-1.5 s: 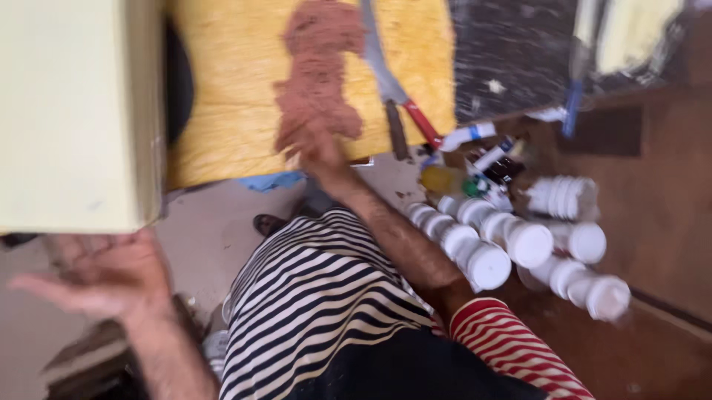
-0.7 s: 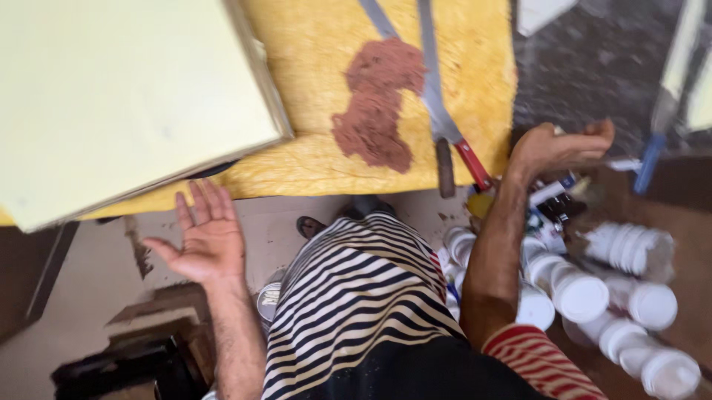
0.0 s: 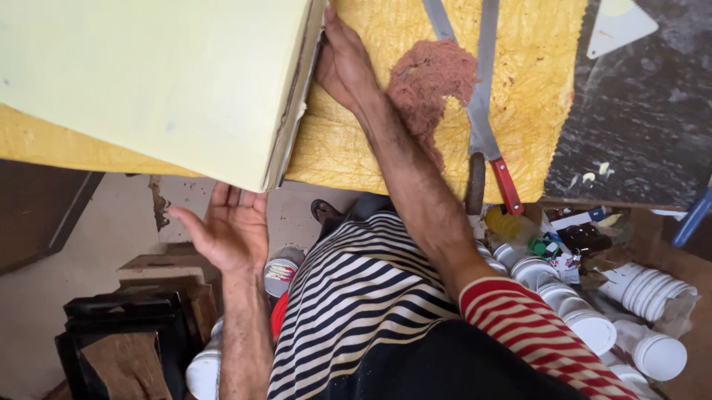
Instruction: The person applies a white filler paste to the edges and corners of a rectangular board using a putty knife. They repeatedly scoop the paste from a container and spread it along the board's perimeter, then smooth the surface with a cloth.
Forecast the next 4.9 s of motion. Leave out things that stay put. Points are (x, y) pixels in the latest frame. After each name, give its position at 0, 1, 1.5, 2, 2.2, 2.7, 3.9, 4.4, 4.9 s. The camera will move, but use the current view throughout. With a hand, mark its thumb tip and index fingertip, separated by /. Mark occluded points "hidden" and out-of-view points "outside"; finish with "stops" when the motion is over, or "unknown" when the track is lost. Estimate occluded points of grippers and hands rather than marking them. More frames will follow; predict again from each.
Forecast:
large rectangular pale yellow frosted cake on a board: (161, 67) (233, 72) (221, 90) (162, 84) (156, 85) (166, 80) (232, 45) (220, 53) (166, 65)
left hand: (169, 211)/(233, 164) (169, 213)/(210, 171) (246, 210)/(236, 179) (229, 225)/(214, 179) (210, 228)/(199, 183) (203, 229)/(196, 184) (231, 221)/(219, 170) (233, 226)/(227, 183) (204, 216)/(198, 163)
right hand: (331, 12)/(299, 8) (666, 192)/(653, 146) (614, 170)/(656, 205) (579, 136)/(629, 126) (408, 68)/(394, 46) outside (675, 90)/(705, 35) (623, 144)/(632, 146) outside

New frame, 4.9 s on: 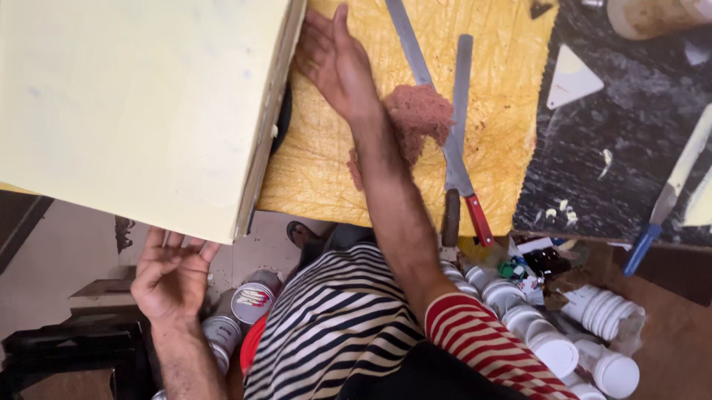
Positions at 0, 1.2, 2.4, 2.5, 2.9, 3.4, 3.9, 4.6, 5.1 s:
large rectangular pale yellow frosted cake on a board: (139, 106) (161, 167) (293, 184) stops
reddish-brown stringy cloth: (418, 117) (418, 117) (418, 117) (418, 117) (406, 136) (395, 135) (388, 129) (397, 130) (406, 128)
blue-handled palette knife: (667, 200) (667, 200) (667, 200) (667, 200) (667, 200) (667, 200) (667, 200) (650, 197) outside
left hand: (174, 259)/(170, 203) (217, 264)/(205, 214) (382, 201)/(376, 167) (399, 179)/(380, 138) (391, 169)/(386, 135) (380, 166)/(377, 133) (376, 157)/(368, 128) (374, 162)/(377, 155) (383, 164)/(384, 147)
right hand: (338, 11)/(300, 13) (274, 200)/(262, 196) (576, 207)/(623, 235) (573, 211)/(623, 232) (566, 232)/(597, 207) (552, 238)/(573, 203) (516, 247)/(549, 218) (610, 226)/(626, 204) (679, 217)/(704, 201)

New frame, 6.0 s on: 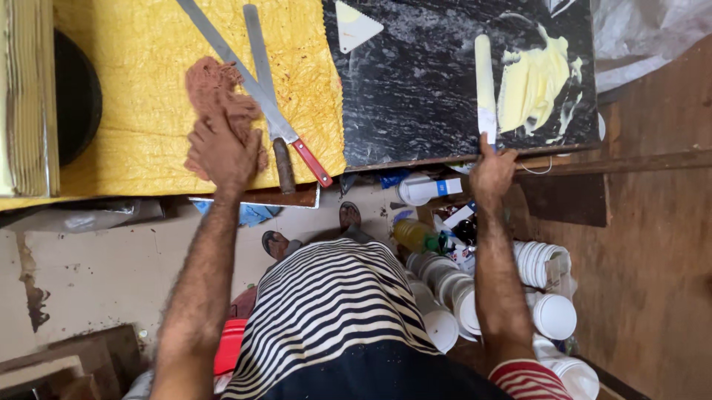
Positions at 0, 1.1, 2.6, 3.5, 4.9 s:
reddish-brown stringy cloth: (222, 106) (294, 210) (293, 228) (239, 155) (239, 155)
blue-handled palette knife: (486, 111) (441, 169) stops
left hand: (261, 134)/(217, 102) (268, 223)/(266, 215) (285, 211)/(303, 196) (232, 200)/(216, 181) (408, 190)/(392, 177)
right hand: (480, 155)/(484, 134) (286, 221)/(277, 204) (297, 232)/(305, 233) (433, 189)/(451, 187) (423, 171)/(441, 161)

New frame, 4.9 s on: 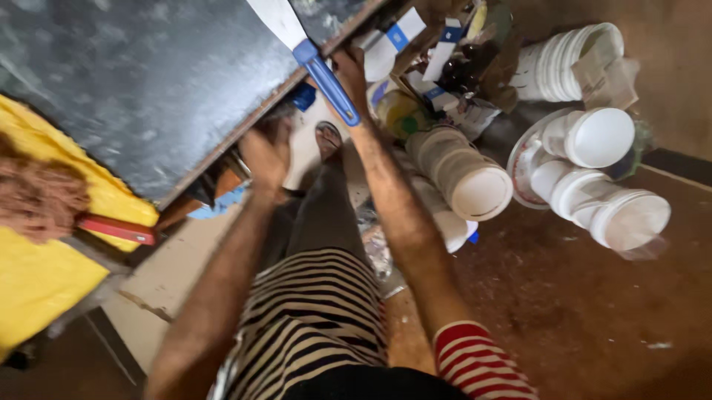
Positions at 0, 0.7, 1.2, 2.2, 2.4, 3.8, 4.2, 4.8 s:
small white plastic bucket: hidden hidden hidden (410, 22) (437, 84) (4, 124) outside (8, 42)
round white bucket lid: hidden hidden hidden (408, 3) (440, 66) outside (246, 30) (219, 58)
left hand: (288, 117)/(266, 109) (259, 107)/(244, 103) (239, 126)/(228, 124) (302, 179)/(303, 163) (295, 191)/(297, 174) (21, 150)/(39, 159) outside (49, 98)/(45, 104)
right hand: (311, 73)/(324, 44) (266, 110)/(273, 112) (242, 118)/(247, 101) (413, 17)/(424, 5) (451, 94)/(467, 86) outside (275, 20)/(276, 18) (49, 101)/(15, 82)

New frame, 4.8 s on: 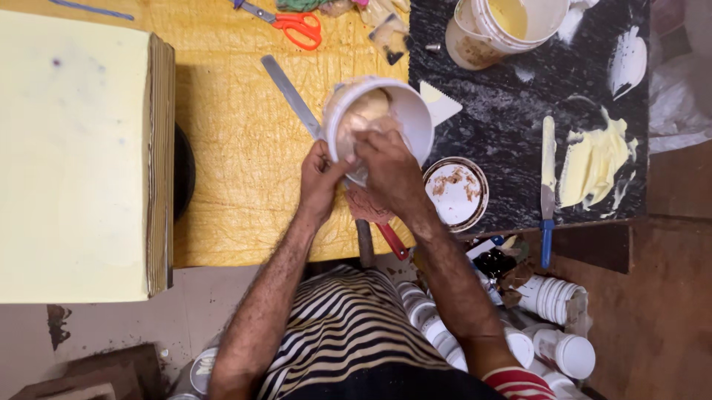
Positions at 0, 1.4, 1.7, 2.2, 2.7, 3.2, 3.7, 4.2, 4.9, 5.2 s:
large rectangular pale yellow frosted cake on a board: (78, 156) (78, 156) (78, 156) (21, 194) (64, 159) (6, 153) outside outside outside outside
small white plastic bucket: (380, 128) (398, 97) (390, 104) stops
clear plastic bag of beige crumbs: (365, 117) (474, 81) (399, 180) (277, 198) (269, 199) (283, 205) (243, 189) (261, 170) (250, 148) (228, 160)
left hand: (350, 157)/(339, 155) (374, 105)/(360, 103) (364, 169)/(348, 173) (164, 245)/(138, 237) (162, 199)/(144, 182) (112, 215)/(90, 198) (116, 230)/(88, 215) (88, 290)/(43, 253) (71, 294)/(20, 264) (65, 288)/(9, 255)
right hand: (359, 163)/(352, 141) outside/(571, 20) (494, 110)/(481, 124) (236, 201)/(242, 196) (232, 197)/(236, 191) (247, 196)/(245, 191) (257, 178)/(283, 129) (264, 190)/(284, 148) (245, 160)/(235, 139) (193, 171)/(185, 143)

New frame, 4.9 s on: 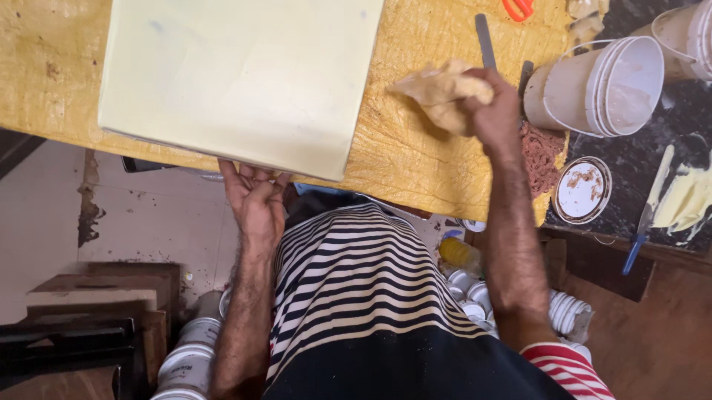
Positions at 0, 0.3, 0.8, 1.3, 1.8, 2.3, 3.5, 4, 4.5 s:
large rectangular pale yellow frosted cake on a board: (239, 72) (219, 75) (240, 57) (323, 47) (322, 38) (296, 35) (310, 80) (300, 73) (312, 62)
clear plastic bag of beige crumbs: (445, 94) (437, 99) (494, 120) (494, 159) stops
left hand: (274, 184)/(224, 144) (277, 176)/(223, 131) (279, 181)/(235, 135) (287, 186)/(258, 136) (257, 197)/(240, 142) (237, 200)/(235, 167) (292, 201)/(254, 148) (257, 205)/(251, 169) (271, 195)/(259, 152)
right hand: (463, 102)/(461, 80) (452, 95)/(454, 68) (511, 125)/(519, 98) (418, 104)/(444, 80) (481, 86)/(463, 74) (449, 27)/(443, 9) (477, 162)/(477, 115) (469, 84)/(474, 67) unknown

